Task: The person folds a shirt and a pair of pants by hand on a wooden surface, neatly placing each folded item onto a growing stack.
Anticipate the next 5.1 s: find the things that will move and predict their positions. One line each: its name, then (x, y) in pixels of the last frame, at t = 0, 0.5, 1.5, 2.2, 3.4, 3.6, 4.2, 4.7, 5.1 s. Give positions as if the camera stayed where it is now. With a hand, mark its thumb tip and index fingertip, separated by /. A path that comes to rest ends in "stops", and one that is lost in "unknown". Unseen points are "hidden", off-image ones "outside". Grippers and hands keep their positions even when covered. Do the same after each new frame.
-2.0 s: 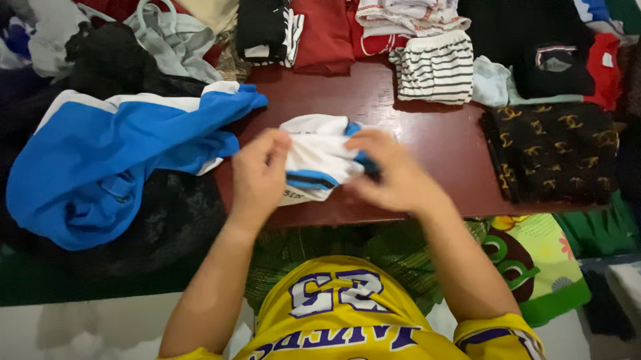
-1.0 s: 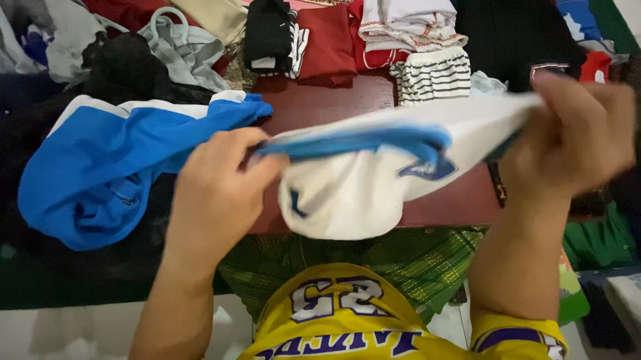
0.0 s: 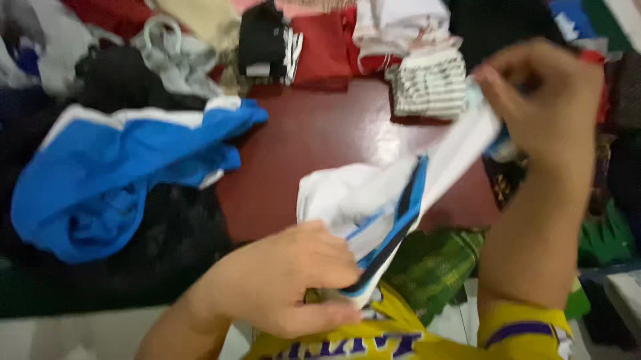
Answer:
white shirt with blue trim: (386, 205) (332, 163) (349, 151) (331, 162) (357, 175) (364, 174) (337, 153) (338, 155) (335, 145)
left hand: (344, 299)/(329, 275) (261, 130)/(265, 136) (330, 192)/(334, 177) (296, 164)/(276, 134) (331, 240)/(322, 188) (308, 212)/(301, 196) (250, 110)/(223, 69) (342, 247)/(344, 218) (318, 227)/(321, 207)
right hand: (481, 77)/(491, 68) (313, 217)/(326, 199) (328, 177)/(331, 160) (327, 200)/(319, 171) (435, 139)/(464, 133) (469, 121)/(500, 113) (569, 107)/(581, 104) (376, 225)/(369, 200) (352, 225)/(354, 201)

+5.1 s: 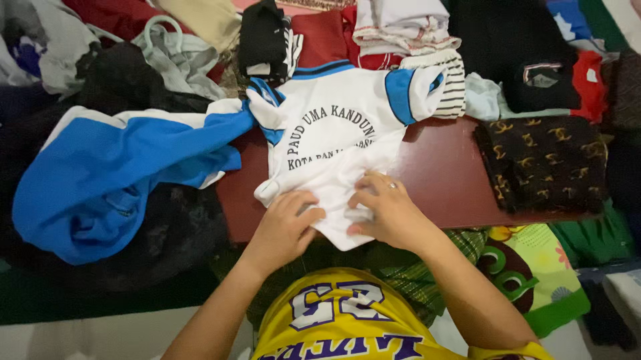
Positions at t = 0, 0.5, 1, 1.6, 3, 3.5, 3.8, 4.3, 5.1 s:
left hand: (319, 232)/(322, 212) (298, 201)/(308, 191) (319, 189)/(308, 176) (317, 194)/(321, 184) (301, 205)/(302, 187) (240, 213)/(232, 197) (245, 226)/(244, 209) (259, 221)/(256, 213) (260, 214)/(257, 205)
right hand: (353, 229)/(355, 205) (361, 191)/(364, 178) (349, 200)/(350, 194) (348, 212)/(364, 192) (395, 178)/(390, 167) (432, 172)/(426, 157) (452, 160)/(448, 144) (438, 170)/(429, 154) (431, 170)/(428, 159)

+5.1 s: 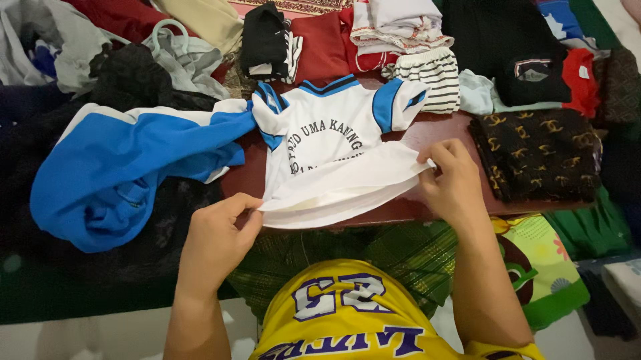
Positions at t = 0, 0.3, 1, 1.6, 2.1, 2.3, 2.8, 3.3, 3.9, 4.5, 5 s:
white shirt with blue trim: (330, 152) (329, 150) (332, 152) (334, 152) (341, 155) (353, 163) (404, 160) (366, 175) (351, 82) (347, 160) (349, 179)
left hand: (260, 212)/(257, 203) (233, 194)/(232, 188) (244, 196)/(250, 193) (272, 199)/(276, 189) (330, 217)/(328, 183) (305, 181)/(306, 165) (260, 166)/(250, 149) (199, 194)/(173, 152) (172, 193)/(153, 156) (242, 259)/(248, 238) (257, 205)/(251, 181)
right hand: (425, 168)/(421, 158) (437, 163)/(426, 154) (448, 154)/(433, 155) (423, 178)/(432, 139) (372, 225)/(359, 214) (437, 243)/(417, 247) (599, 147)/(578, 145) (568, 141)/(582, 139) (533, 98)/(533, 99) (467, 196)/(462, 194) (482, 164)/(479, 159)

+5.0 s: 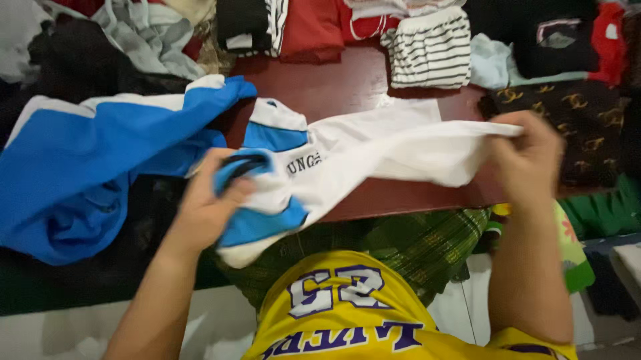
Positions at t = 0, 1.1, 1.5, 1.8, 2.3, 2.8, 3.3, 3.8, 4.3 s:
white shirt with blue trim: (346, 160) outside (341, 101) (342, 148) (338, 147) (337, 154) (345, 147) stops
left hand: (244, 192)/(237, 166) (59, 53)/(27, 11) (224, 209)/(237, 178) (232, 249)/(266, 225) (217, 179)/(229, 193) (233, 193)/(229, 186) (235, 191)/(234, 182) (231, 193)/(224, 171) (259, 190)/(247, 177)
right hand: (499, 138)/(495, 131) outside (498, 132)/(495, 127) (475, 176)/(463, 170) (461, 139)/(466, 140) (441, 140)/(462, 129) (281, 215)/(271, 179) (279, 171)/(286, 134) (282, 161)/(282, 128)

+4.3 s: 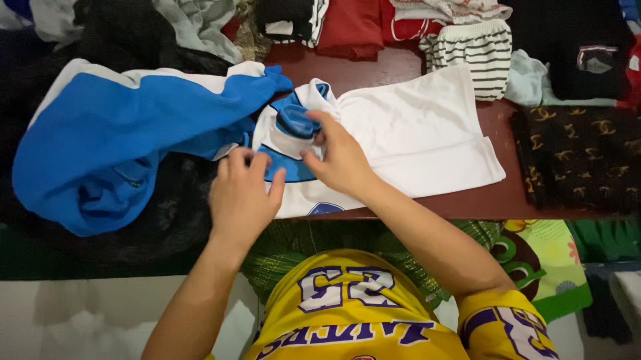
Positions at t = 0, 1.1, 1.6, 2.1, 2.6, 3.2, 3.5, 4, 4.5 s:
white shirt with blue trim: (373, 142) (373, 147) (375, 149) (362, 149) (354, 155) (356, 155) (357, 165) (361, 165) (366, 166)
left hand: (280, 180)/(269, 165) (280, 155)/(265, 121) (265, 162)/(268, 157) (286, 154)/(266, 156) (291, 112)/(283, 92) (272, 99)/(268, 62) (261, 173)/(272, 151) (264, 197)/(274, 167) (280, 204)/(273, 179)
right hand: (306, 153)/(311, 120) (320, 166)/(305, 158) (310, 185)/(300, 177) (353, 164)/(342, 141) (409, 115)/(410, 89) (430, 108)/(433, 95) (449, 133)/(452, 126) (450, 147)/(449, 131) (419, 154)/(424, 122)

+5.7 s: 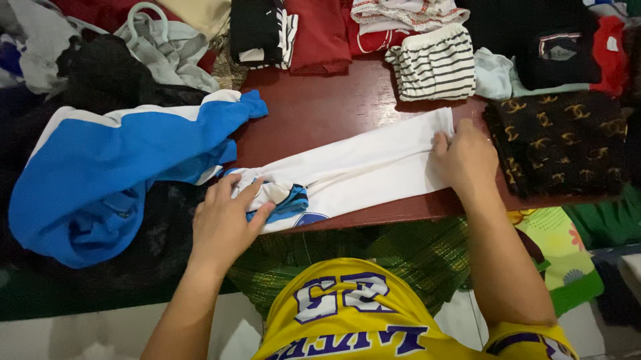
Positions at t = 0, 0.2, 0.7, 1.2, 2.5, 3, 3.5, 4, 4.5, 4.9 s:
white shirt with blue trim: (346, 172) (347, 171) (358, 175) (329, 184) (333, 176) (323, 163) (324, 176) (307, 177) (323, 176) (322, 169)
left hand: (271, 207)/(261, 180) (272, 208)/(262, 181) (282, 190)/(279, 170) (269, 188)/(253, 164) (322, 200)/(322, 163) (320, 203)/(317, 168) (303, 176)/(285, 159) (295, 172)/(281, 148) (302, 171)/(285, 142) (307, 167)/(287, 151)
right hand: (437, 135)/(460, 130) (447, 133)/(468, 131) (405, 112)/(423, 104) (290, 200)/(284, 178) (364, 156)/(380, 151) (315, 192)/(324, 179) (303, 217)/(307, 189) (302, 222)/(307, 177) (345, 170)/(330, 157) (350, 154)/(373, 121)

